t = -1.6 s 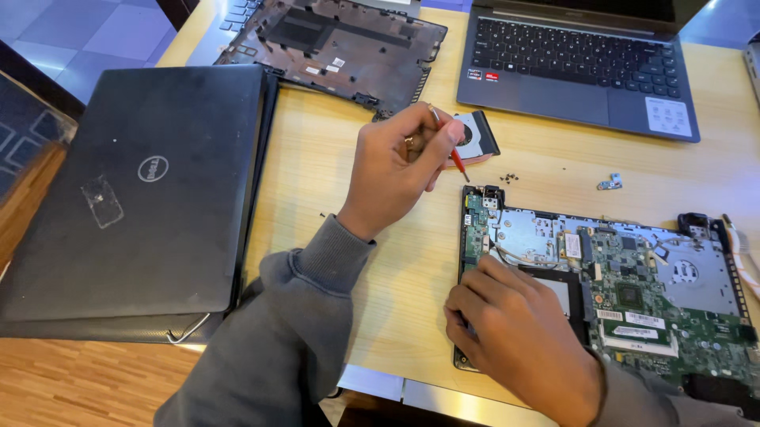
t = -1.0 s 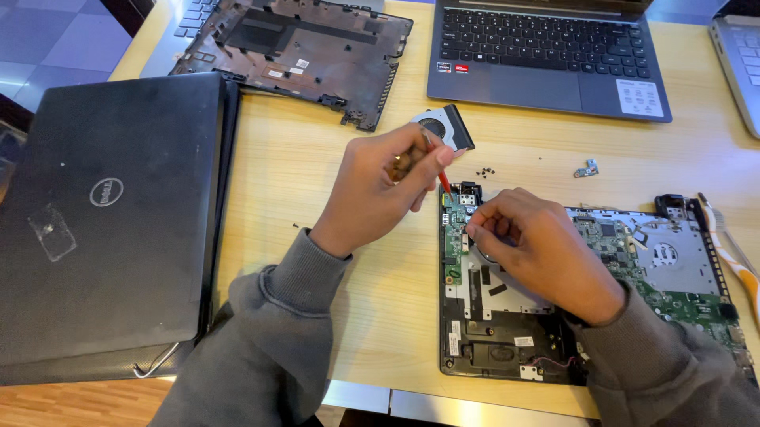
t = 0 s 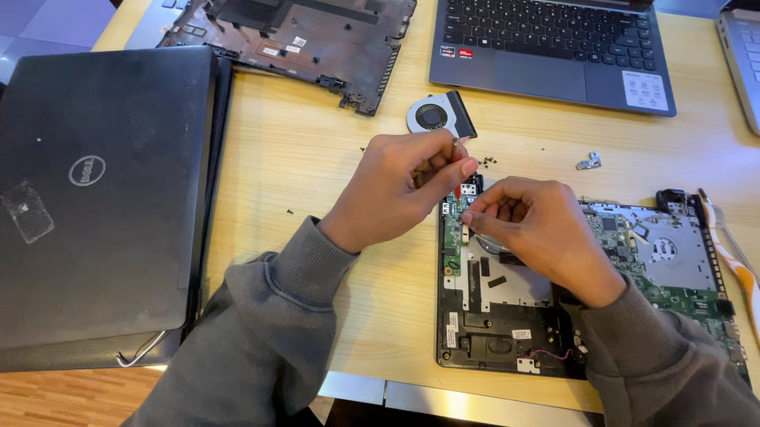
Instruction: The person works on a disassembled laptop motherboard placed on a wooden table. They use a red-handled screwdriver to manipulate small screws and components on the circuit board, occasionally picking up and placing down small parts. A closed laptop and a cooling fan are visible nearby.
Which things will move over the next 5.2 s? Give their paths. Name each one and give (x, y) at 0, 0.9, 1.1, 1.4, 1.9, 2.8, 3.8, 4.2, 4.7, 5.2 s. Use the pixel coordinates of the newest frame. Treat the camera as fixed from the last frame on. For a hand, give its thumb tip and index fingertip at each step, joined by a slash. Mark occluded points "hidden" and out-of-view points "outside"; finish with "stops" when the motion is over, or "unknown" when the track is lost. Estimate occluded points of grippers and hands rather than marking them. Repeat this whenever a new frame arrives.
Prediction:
small red-handled screwdriver: (457, 187) (471, 204) (472, 204) (472, 204) (472, 207) hidden hidden hidden hidden (467, 197)
left hand: (472, 164)/(452, 179) (488, 189)/(471, 200) (487, 190)/(470, 199) (489, 191)/(469, 200) (489, 192)/(471, 201) (489, 191)/(470, 202) (490, 195)/(475, 206) (488, 197)/(476, 200) (486, 196)/(474, 206) (479, 181)/(463, 193)
right hand: (470, 221)/(468, 222) (475, 208)/(474, 217) (473, 208)/(473, 218) (474, 209)/(473, 215) (473, 208)/(475, 220) (472, 207)/(476, 222) (471, 214)/(473, 212) (481, 216)/(479, 218) (482, 218)/(467, 214) (488, 224)/(463, 221)

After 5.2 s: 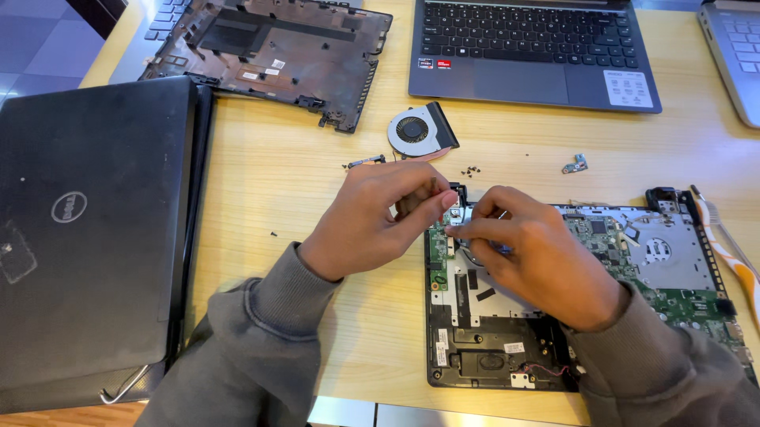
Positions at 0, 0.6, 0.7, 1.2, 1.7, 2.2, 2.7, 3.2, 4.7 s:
small red-handled screwdriver: (442, 213) (439, 209) (439, 210) (444, 214) (446, 216) (450, 218) (451, 219) (483, 218) (471, 201)
left hand: (452, 197)/(438, 209) (452, 198)/(445, 203) (450, 196)/(459, 170) (458, 198)/(442, 212) (459, 200)/(443, 211) (461, 206)/(454, 214) (458, 204)/(451, 212) (459, 213)/(472, 223) (488, 210)/(484, 196)
right hand: (472, 236)/(447, 235) (479, 227)/(455, 228) (479, 224)/(455, 228) (478, 223)/(459, 223) (476, 227)/(452, 226) (474, 231)/(451, 229) (474, 231)/(453, 231) (451, 232)/(470, 243) (456, 215)/(474, 221)

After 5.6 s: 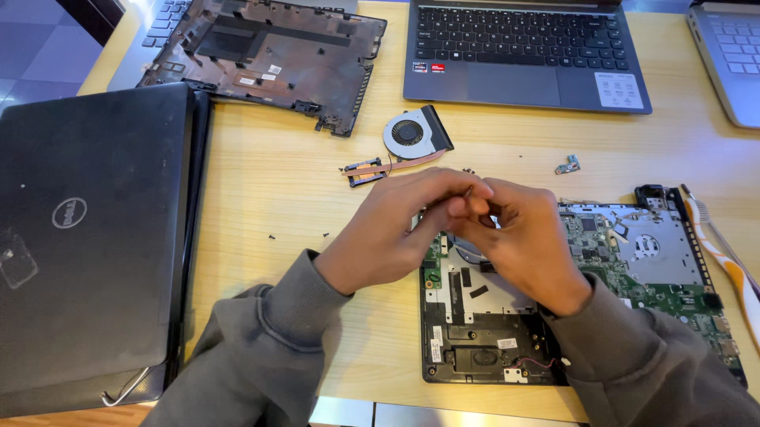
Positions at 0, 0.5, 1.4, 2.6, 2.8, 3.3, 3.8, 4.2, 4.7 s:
small red-handled screwdriver: (461, 204) (459, 201) (447, 213) (455, 207) (466, 205) (444, 206) hidden hidden hidden
left hand: (455, 203)/(482, 195) (482, 208)/(487, 179) (449, 193)/(463, 197) (451, 187)/(461, 210) (453, 185)/(475, 194) (440, 186)/(447, 195) (467, 202)/(448, 215) (467, 221)/(457, 221) (473, 206)/(449, 205)
right hand: (449, 220)/(494, 224) (456, 217)/(471, 228) (441, 220)/(440, 213) (439, 223)/(453, 215) (442, 217)/(485, 227) (440, 225)/(440, 211) (443, 217)/(474, 235) (449, 229)/(487, 241) (448, 224)/(461, 234)

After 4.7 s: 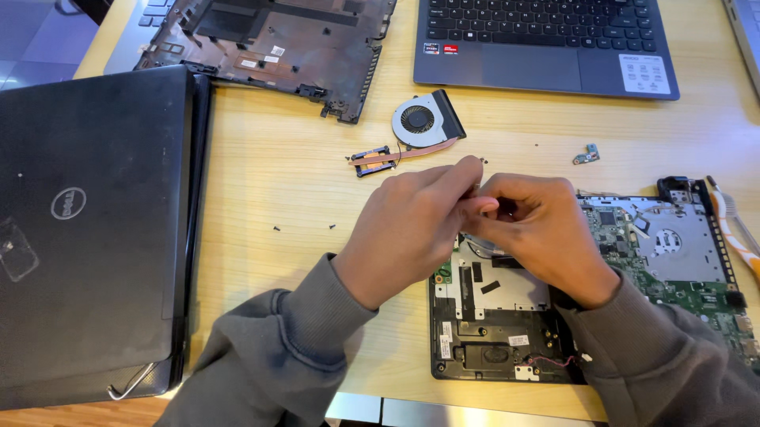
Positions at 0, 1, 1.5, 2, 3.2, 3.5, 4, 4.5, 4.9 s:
small red-handled screwdriver: hidden (471, 203) (369, 157) (219, 182) (322, 180) (326, 181) (344, 202) (347, 211) (415, 168)
left hand: (488, 199)/(463, 198) (477, 197)/(466, 211) (394, 159)/(380, 180) (229, 171)/(237, 212) (332, 179)/(311, 202) (338, 175)/(320, 200) (347, 180)/(336, 206) (352, 184)/(343, 206) (420, 139)/(412, 161)
right hand: (460, 216)/(473, 226) (458, 213)/(472, 213) (467, 224)/(444, 223) (478, 225)/(447, 224) (513, 227)/(497, 211) (522, 225)/(502, 210) (527, 221)/(508, 206) (544, 212)/(524, 199) (563, 199)/(544, 184)

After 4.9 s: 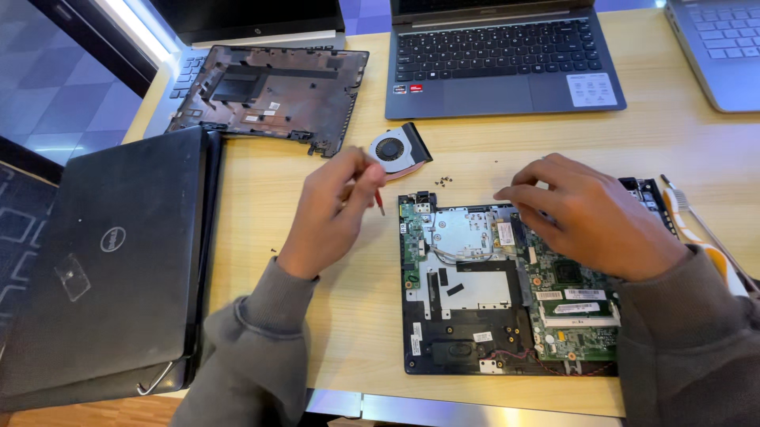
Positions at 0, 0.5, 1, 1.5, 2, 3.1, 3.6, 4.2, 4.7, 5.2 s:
small red-handled screwdriver: (376, 192) (403, 197) (406, 215) (406, 221) (402, 215) (405, 206) (404, 205) (444, 233) (454, 243) (452, 229)
left hand: (376, 169)/(376, 187) (397, 187)/(392, 203) (418, 217)/(416, 215) (421, 227)/(416, 226) (417, 220)/(413, 220) (416, 220)/(410, 224) (413, 220)/(409, 222) (451, 235)/(469, 223) (471, 251)/(480, 239) (458, 236)/(460, 212)
right hand: (523, 209)/(504, 197) (516, 228)/(497, 212) (515, 228)/(501, 214) (512, 226)/(501, 214) (510, 223)/(502, 211) (541, 195)/(528, 188) (541, 198)/(524, 193) (568, 206)/(547, 194) (555, 232)/(531, 221) (560, 222)/(537, 211)

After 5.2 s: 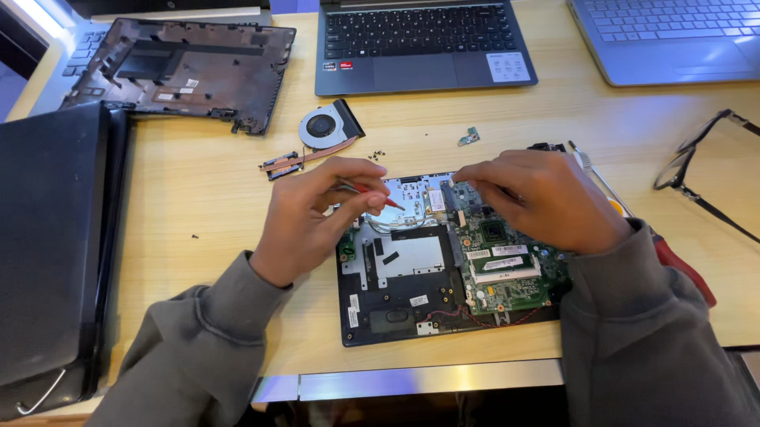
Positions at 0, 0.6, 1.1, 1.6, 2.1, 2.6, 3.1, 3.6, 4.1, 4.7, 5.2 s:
small red-handled screwdriver: (373, 193) (384, 223) (381, 226) (372, 226) hidden hidden hidden hidden hidden (289, 213) (320, 225)
left hand: (379, 199)/(380, 176) (380, 207)/(391, 221) (382, 212)/(388, 224) (370, 215)/(373, 222) (282, 144)/(269, 183) (263, 168)/(234, 186) (293, 187)/(293, 179) (299, 192)/(276, 198) (298, 191)/(277, 199) (295, 186)/(298, 205) (326, 203)/(331, 216)
right hand: (478, 185)/(457, 176) (492, 180)/(470, 170) (476, 221)/(460, 218) (473, 216)/(460, 213) (472, 221)/(462, 215) (465, 184)/(476, 201) (474, 173)/(455, 167) (468, 185)/(449, 174) (464, 187)/(443, 180) (374, 253)/(360, 217) (360, 258)/(360, 248)

